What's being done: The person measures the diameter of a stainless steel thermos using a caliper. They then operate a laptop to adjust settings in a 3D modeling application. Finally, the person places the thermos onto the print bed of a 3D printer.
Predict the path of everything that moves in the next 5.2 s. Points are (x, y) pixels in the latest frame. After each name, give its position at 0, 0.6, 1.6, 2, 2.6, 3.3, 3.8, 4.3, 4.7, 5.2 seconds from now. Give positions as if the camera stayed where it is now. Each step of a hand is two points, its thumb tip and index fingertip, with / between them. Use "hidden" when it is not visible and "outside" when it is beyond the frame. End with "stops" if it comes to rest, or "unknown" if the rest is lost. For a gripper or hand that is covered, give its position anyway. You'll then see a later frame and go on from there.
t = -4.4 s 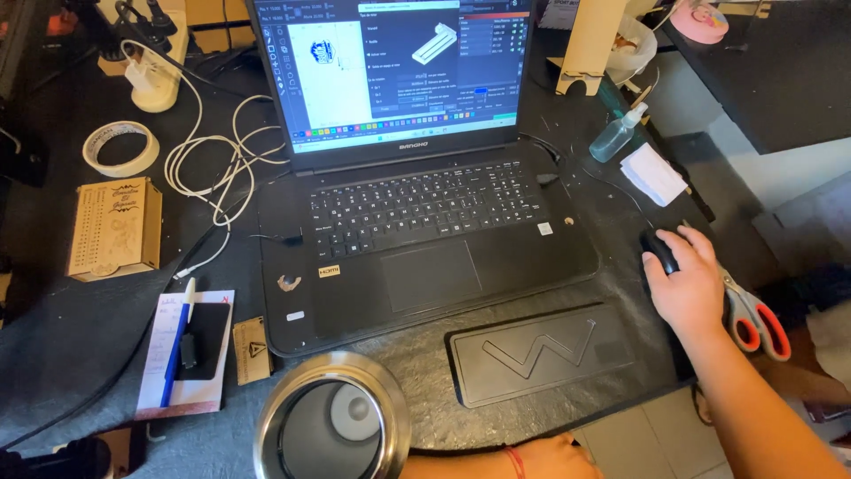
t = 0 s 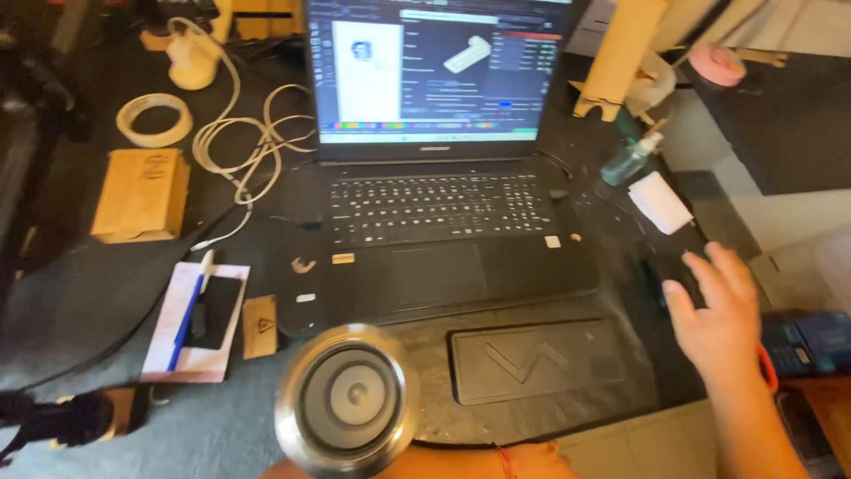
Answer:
left hand: outside outside outside outside outside outside outside outside (294, 266)/(312, 244) (333, 273)/(338, 217)
right hand: (675, 284)/(691, 258) (649, 282)/(662, 259) (651, 284)/(656, 263) (651, 284)/(656, 263) (651, 284)/(655, 262) (651, 281)/(654, 260) (652, 281)/(653, 262) (650, 285)/(652, 263) (653, 288)/(663, 258) (649, 289)/(664, 260)

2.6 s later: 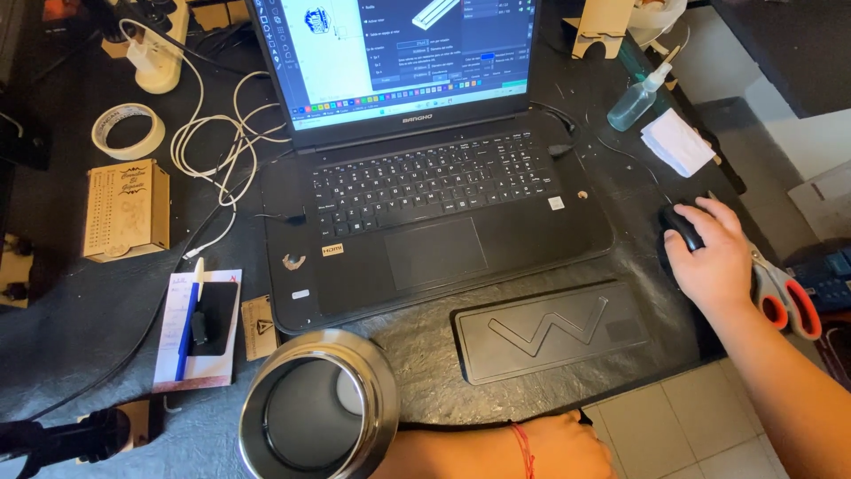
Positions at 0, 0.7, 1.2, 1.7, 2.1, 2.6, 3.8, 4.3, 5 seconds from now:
left hand: outside outside outside outside (283, 262)/(300, 237) (327, 264)/(324, 206) (397, 263)/(378, 218) (394, 272)/(369, 218) (393, 270)/(365, 217)

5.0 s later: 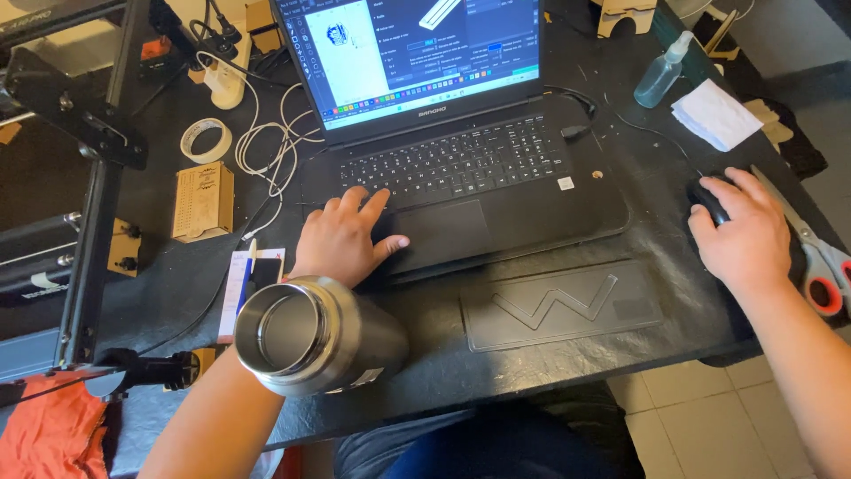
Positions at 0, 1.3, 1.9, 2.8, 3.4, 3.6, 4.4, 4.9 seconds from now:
black wired computer mouse: (709, 204) (712, 200) (715, 204) (717, 208) (723, 222) (723, 222) (723, 222) (720, 214)
left hand: (405, 240)/(382, 195) (412, 234)/(395, 180) (219, 363)/(225, 353) (302, 372)/(304, 373) (300, 369)/(304, 369) (301, 371)/(307, 370) stops
right hand: (701, 208)/(705, 181) (700, 205)/(719, 171) (703, 208)/(717, 174) (707, 203)/(723, 176) (489, 184)/(508, 140) (472, 175)/(492, 138) (523, 169)/(536, 135) (702, 204)/(722, 177)

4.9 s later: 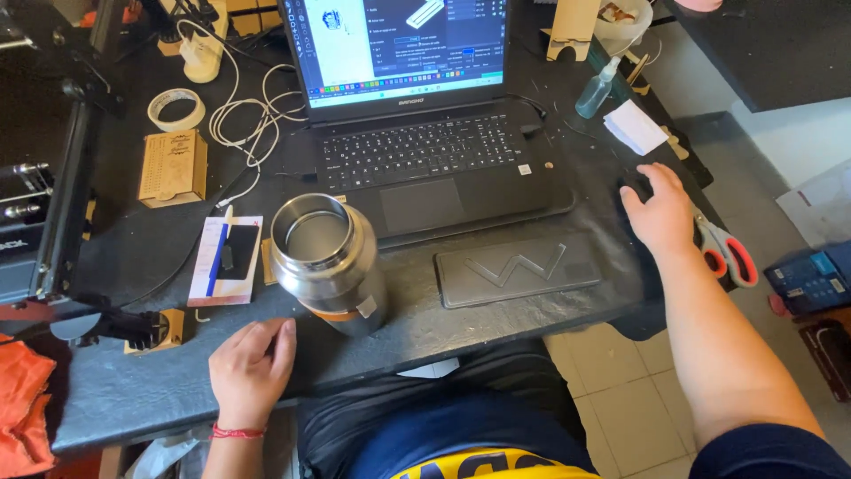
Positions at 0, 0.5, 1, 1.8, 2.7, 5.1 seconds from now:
black wired computer mouse: (640, 190) (636, 196) (635, 196) (635, 196) (635, 192) (622, 191)

